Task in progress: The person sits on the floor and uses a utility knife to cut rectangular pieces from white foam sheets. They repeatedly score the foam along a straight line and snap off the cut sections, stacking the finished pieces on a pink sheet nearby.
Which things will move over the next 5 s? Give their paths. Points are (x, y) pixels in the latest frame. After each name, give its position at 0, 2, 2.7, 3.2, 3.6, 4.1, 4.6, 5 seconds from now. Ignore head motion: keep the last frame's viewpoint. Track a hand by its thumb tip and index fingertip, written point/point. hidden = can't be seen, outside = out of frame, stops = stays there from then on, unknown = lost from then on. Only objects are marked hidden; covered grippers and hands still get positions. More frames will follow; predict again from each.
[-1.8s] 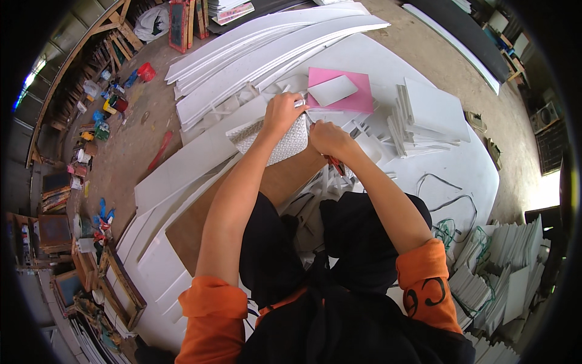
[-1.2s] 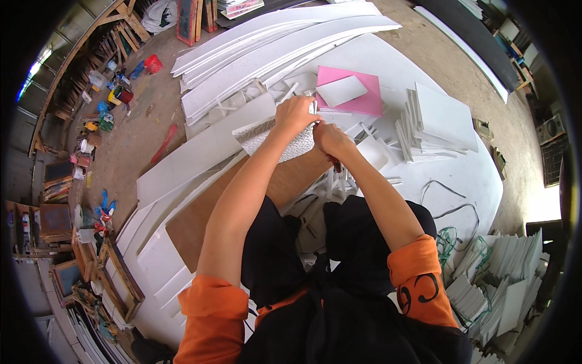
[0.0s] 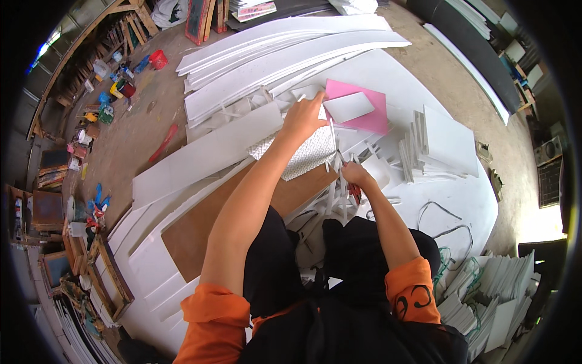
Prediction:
red utility knife: (352, 185) (351, 166) (343, 177) (336, 163) (339, 164) (344, 170) (336, 165) (344, 175)
textured white foam rectangle: (302, 150) (294, 155) (295, 159) (296, 162) stops
left hand: (326, 121)/(323, 105) (306, 115)/(299, 111) (309, 112)/(301, 116) (315, 121)/(308, 118) (312, 124)/(308, 114) (313, 126)/(310, 116) (322, 122)/(316, 116) (319, 118)/(313, 113)
right hand: (345, 170)/(345, 176) (334, 128)/(342, 144) (323, 136)/(331, 152) (320, 124)/(324, 141) (324, 125)/(326, 150) (327, 131)/(331, 155) (321, 131)/(324, 143) (327, 139)/(330, 161)

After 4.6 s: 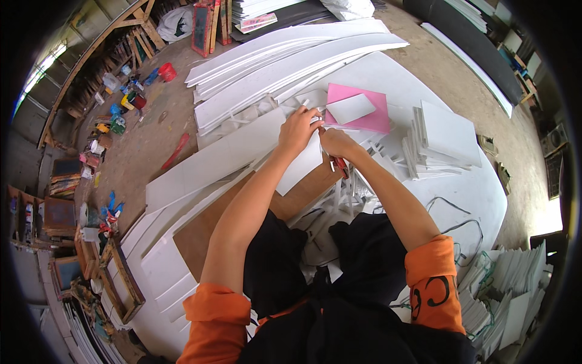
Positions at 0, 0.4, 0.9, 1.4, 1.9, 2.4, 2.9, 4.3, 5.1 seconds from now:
red utility knife: (338, 162) (347, 171) (339, 167) (336, 168) (342, 174) (339, 167) (338, 166) (337, 152) (340, 165)
textured white foam rectangle: (300, 161) (302, 161) (302, 162) (299, 157) (303, 158) (300, 159) (301, 157) (293, 148) (382, 81)
left hand: (322, 121)/(316, 116) (319, 118)/(313, 114) (323, 121)/(318, 118) (319, 123)/(316, 117) (322, 124)/(316, 116) (322, 126)/(317, 123) (320, 127)/(314, 120) (304, 126)/(301, 108) (329, 69)/(332, 69)
right hand: (322, 131)/(326, 142) (327, 137)/(332, 158) (323, 142)/(327, 144) (322, 132)/(325, 155) (325, 137)/(330, 156) (321, 137)/(328, 156) (322, 136)/(327, 159) (334, 155)/(343, 159) (404, 144)/(413, 131)

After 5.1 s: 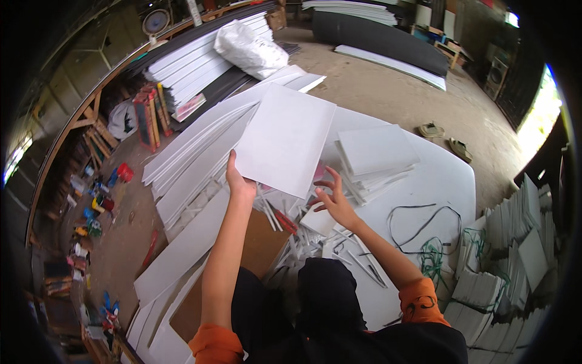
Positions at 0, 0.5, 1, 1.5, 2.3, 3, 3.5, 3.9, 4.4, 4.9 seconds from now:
red utility knife: (284, 221) (284, 221) (284, 221) (284, 221) (284, 221) (284, 221) (284, 221) (288, 212) (321, 204) (283, 205)
textured white foam rectangle: (286, 141) (379, 147) (372, 147) stops
long white foam strip: (182, 250) (182, 250) (182, 250) (182, 250) (181, 241) (214, 234) (212, 232) (212, 238) (219, 231) (224, 237)
left hand: (237, 151)/(242, 148) (357, 149)/(336, 144) (268, 194)/(256, 180) (225, 248)/(215, 242) (209, 233)/(198, 226) (225, 209)/(213, 199) (232, 209)/(226, 203) (239, 211)/(233, 205) (232, 220)/(225, 213) (239, 213)/(234, 208)
right hand: (321, 189)/(330, 172) (384, 168)/(394, 165) (359, 209)/(362, 205) (263, 215)/(263, 210) (228, 206)/(232, 195) (289, 201)/(285, 194) (289, 212)/(291, 204) (294, 220)/(297, 213) (322, 196)/(323, 199) (299, 187)/(291, 198)

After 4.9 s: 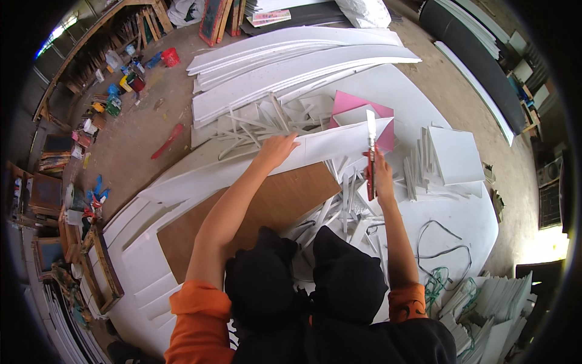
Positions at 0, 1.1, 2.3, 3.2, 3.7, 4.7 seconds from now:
red utility knife: (371, 164) (317, 159) (317, 161) (312, 153) (313, 154) (314, 170)
left hand: (298, 144)/(293, 135) (302, 133)/(293, 137) (304, 137)/(297, 138) (303, 135)/(297, 137) (303, 137)/(298, 136) (308, 138)/(306, 133)
right hand: (382, 152)/(364, 157) (318, 167)/(324, 176) (320, 160)/(322, 180) (317, 160)/(324, 175) (317, 160)/(323, 176) (309, 149)/(311, 165)

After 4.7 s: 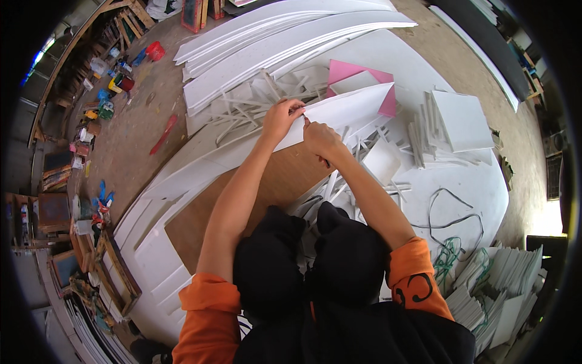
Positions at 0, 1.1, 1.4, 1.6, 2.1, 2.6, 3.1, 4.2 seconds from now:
red utility knife: (315, 144) (315, 145) (313, 132) (312, 133) (317, 146) (312, 135) (315, 143) (320, 157)
left hand: (305, 110)/(303, 106) (307, 113)/(304, 107) (309, 113)/(306, 106) (306, 112)/(302, 104) (310, 116)/(307, 106) (308, 118)/(301, 107) (307, 119)/(300, 108) (311, 128)/(302, 122)
right hand: (308, 122)/(312, 138) (308, 125)/(311, 142) (309, 128)/(318, 141) (311, 134)/(320, 148) (310, 133)/(313, 142) (312, 134)/(319, 150) (309, 131)/(317, 148) (316, 148)/(315, 152)

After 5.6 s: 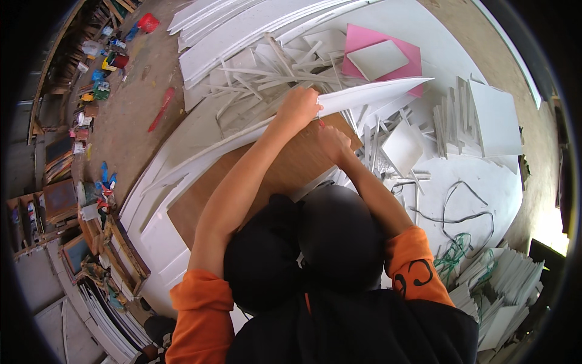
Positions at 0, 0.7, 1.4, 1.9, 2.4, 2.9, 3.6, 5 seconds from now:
red utility knife: (322, 126) (322, 125) (372, 150) (419, 112) (441, 65) (421, 67) (404, 67) (383, 144)
long white foam strip: (268, 126) (261, 123) (217, 128) stops
textured white foam rectangle: hidden hidden (362, 55) (374, 12) (348, 45) (319, 52) (353, 126) (298, 122)
left hand: (324, 110)/(312, 105) (319, 94)/(308, 92) (320, 43)/(311, 39) (348, 16)/(330, 5) (329, 76)/(300, 45) (274, 64)/(255, 43) (344, 85)/(326, 50) (325, 90)/(326, 63)
right hand: (321, 133)/(326, 136) (320, 132)/(329, 139) (372, 151)/(373, 160) (437, 95)/(409, 98) (409, 66)/(416, 62) (399, 69)/(403, 71) (371, 77)/(389, 72) (368, 116)/(377, 129)

